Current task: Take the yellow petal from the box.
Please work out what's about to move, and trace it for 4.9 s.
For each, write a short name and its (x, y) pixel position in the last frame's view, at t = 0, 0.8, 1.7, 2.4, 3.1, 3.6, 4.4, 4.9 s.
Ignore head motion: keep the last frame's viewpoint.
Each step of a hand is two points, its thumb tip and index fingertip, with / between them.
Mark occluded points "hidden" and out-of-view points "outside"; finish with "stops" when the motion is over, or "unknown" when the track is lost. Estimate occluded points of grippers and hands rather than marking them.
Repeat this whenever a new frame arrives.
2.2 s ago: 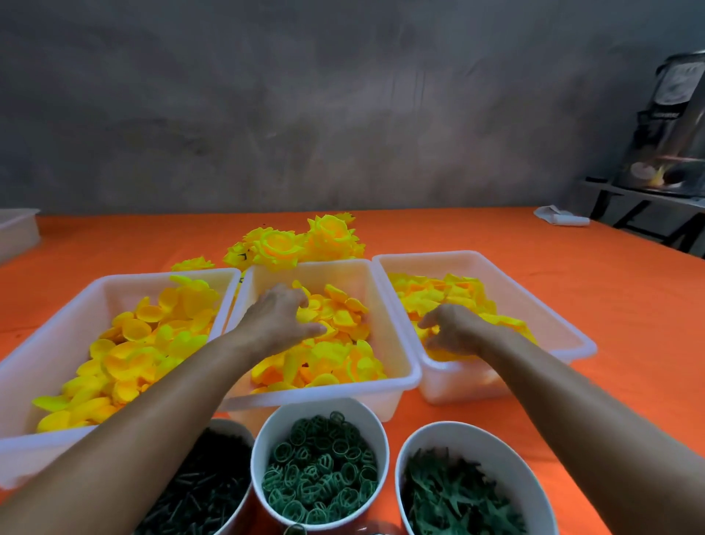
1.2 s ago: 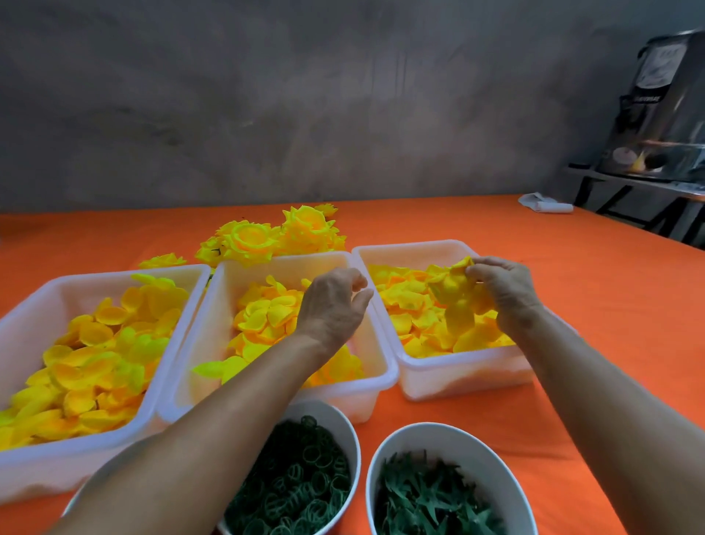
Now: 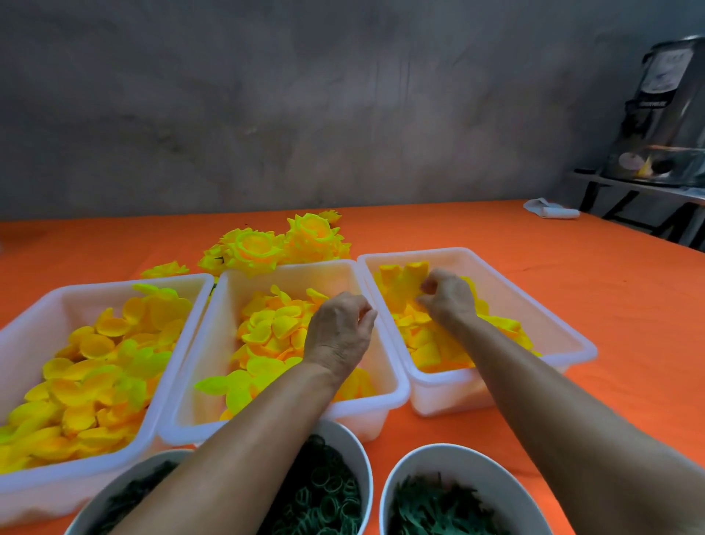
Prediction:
stack of yellow fabric petals: (403, 282) (382, 286) (394, 292) (395, 285) (402, 286) (393, 272) (383, 280) (399, 290)
left hand: (373, 304)/(367, 309) (371, 284)/(371, 290) (392, 288)/(370, 304) (376, 288)/(376, 296) (382, 285)/(382, 288) (378, 281)/(379, 287) (368, 279)/(374, 283) (393, 286)/(410, 297)
right hand: (420, 297)/(423, 286) (399, 300)/(402, 281) (383, 291)/(394, 306) (429, 279)/(438, 282) (421, 295)/(432, 293) (460, 283)/(466, 288) (438, 289)/(461, 271) (397, 288)/(402, 288)

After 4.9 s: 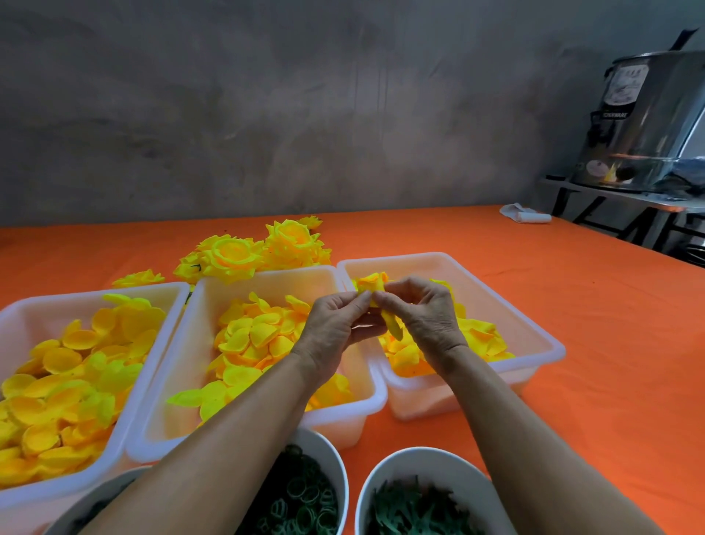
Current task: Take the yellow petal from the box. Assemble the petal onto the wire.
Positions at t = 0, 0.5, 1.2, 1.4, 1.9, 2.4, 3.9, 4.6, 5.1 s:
stack of yellow fabric petals: (377, 296) (380, 298) (355, 287) (358, 288) (364, 293) (377, 303) (354, 268) hidden hidden
single yellow fabric petal: hidden hidden (440, 291) (425, 284) hidden hidden hidden hidden hidden
left hand: (370, 292)/(387, 302) (371, 294)/(386, 303) (349, 289)/(358, 288) (352, 289)/(362, 287) (355, 289)/(364, 290) (366, 292)/(382, 304) (342, 272)/(328, 253) (276, 301)/(287, 306) outside/(145, 512)
right hand: (374, 294)/(380, 293) (381, 290)/(386, 301) (465, 289)/(444, 303) (430, 279)/(435, 284) (395, 280)/(410, 269) (369, 300)/(373, 299) (401, 321)/(402, 317) (420, 338)/(418, 338) (261, 373)/(263, 369)

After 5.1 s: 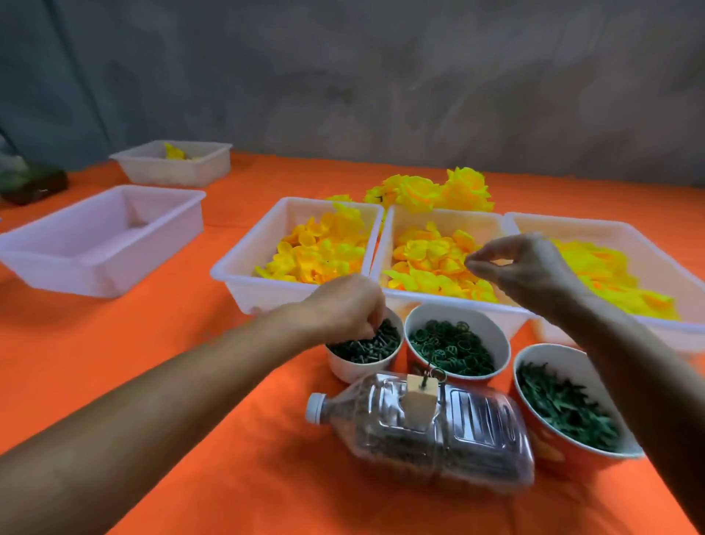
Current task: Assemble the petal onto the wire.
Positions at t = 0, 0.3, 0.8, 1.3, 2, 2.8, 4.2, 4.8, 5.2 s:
small dark green plastic tube: hidden hidden (373, 302) (406, 306) (492, 315) (445, 326) (438, 321) (425, 376) (425, 378)
left hand: (370, 328)/(377, 322) (357, 330)/(368, 325) (367, 298)/(369, 301) (435, 271)/(442, 283) (466, 372)/(446, 339) (453, 332)/(449, 330) (450, 336)/(446, 337) (414, 356)/(422, 365) (435, 353)/(431, 357)
right hand: (465, 261)/(464, 261) (438, 275)/(436, 280) (436, 277)/(433, 280) (440, 266)/(435, 248) (490, 324)/(489, 316) (440, 333)/(439, 310) (438, 322)/(426, 253) (422, 376)/(419, 378) (417, 371)/(418, 374)

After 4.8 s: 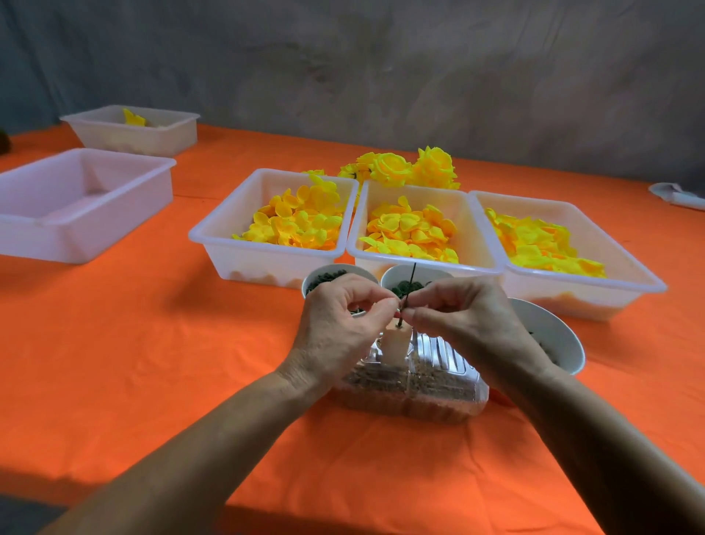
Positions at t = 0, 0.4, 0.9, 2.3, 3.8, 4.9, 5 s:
yellow four-lobed petal: hidden hidden hidden (388, 189) (408, 256) (406, 273) (409, 276)
left hand: (391, 299)/(398, 305) (410, 294)/(407, 295) (340, 225)/(337, 240) (375, 182)/(374, 167) (420, 271)/(417, 268) (396, 256)/(390, 264) (397, 257)/(391, 263)
right hand: (399, 314)/(397, 314) (394, 309)/(395, 312) (394, 316)/(396, 313) (420, 286)/(415, 281) (419, 268)/(414, 270) (431, 259)/(429, 265) (431, 258)/(430, 267)

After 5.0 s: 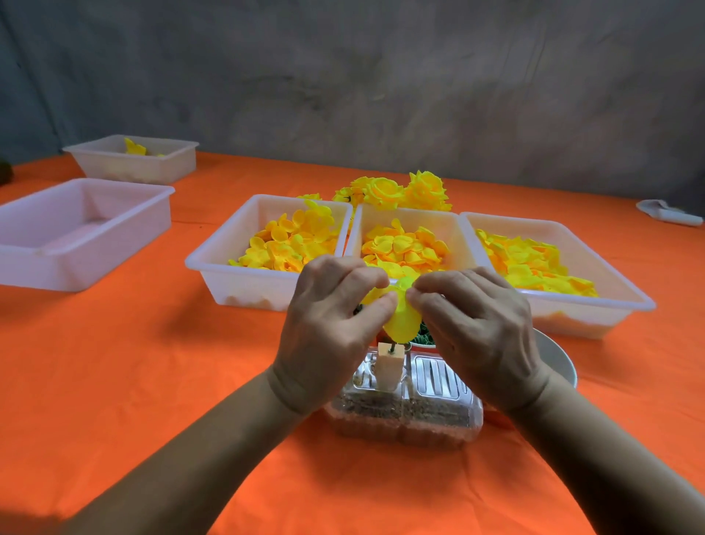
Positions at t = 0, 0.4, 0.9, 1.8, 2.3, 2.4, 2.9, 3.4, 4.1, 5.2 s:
yellow four-lobed petal: (399, 302) (403, 304) (405, 309) (404, 313) (412, 304) (411, 303) (407, 291) (401, 298) (403, 303) (402, 350)
left hand: (386, 284)/(381, 290) (386, 278)/(381, 284) (389, 283)/(382, 289) (389, 278)/(381, 291) (385, 274)/(383, 287) (385, 273)/(383, 286) (385, 274)/(380, 284) (386, 274)/(379, 291) (385, 278)/(381, 286) (399, 330)/(388, 331)
right hand: (419, 285)/(418, 293) (427, 295)/(418, 292) (426, 295)/(415, 297) (416, 288)/(416, 296) (434, 321)/(423, 274) (449, 297)/(428, 277) (447, 232)/(414, 274) (386, 260)/(407, 255) (396, 298)/(405, 297) (394, 342)/(404, 334)

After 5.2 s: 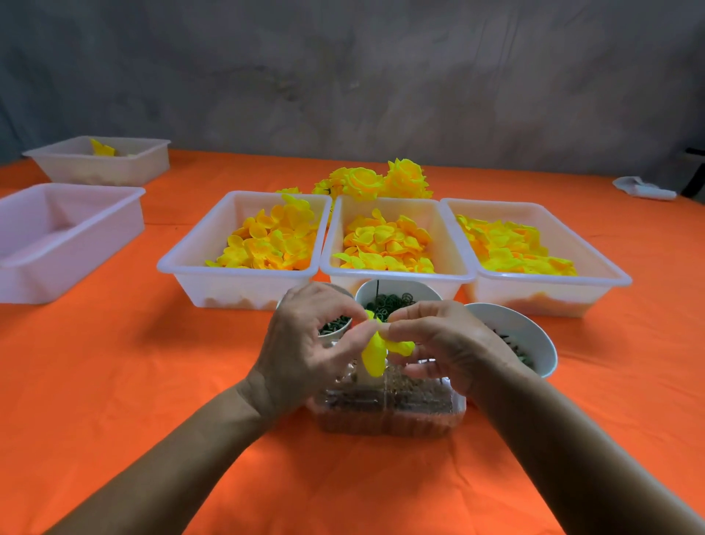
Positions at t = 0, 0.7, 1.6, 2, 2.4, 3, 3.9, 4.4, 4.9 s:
small green plastic ring cup: hidden hidden (389, 303) (397, 271) (389, 262) (374, 280) (377, 285) (374, 292) (370, 297)
left hand: (376, 322)/(367, 324) (381, 327)/(371, 327) (381, 324)/(375, 326) (384, 322)/(376, 326) (389, 286)/(388, 274) (389, 293)/(387, 287) (386, 298)/(381, 295) (382, 303)/(377, 297) (361, 303)/(372, 299)
right hand: (374, 334)/(383, 325) (397, 305)/(391, 302) (388, 312)/(388, 300) (402, 279)/(400, 267) (401, 278)/(394, 259) (377, 298)/(375, 277) (367, 299)/(378, 285) (371, 306)/(377, 289) (374, 313)/(371, 288)

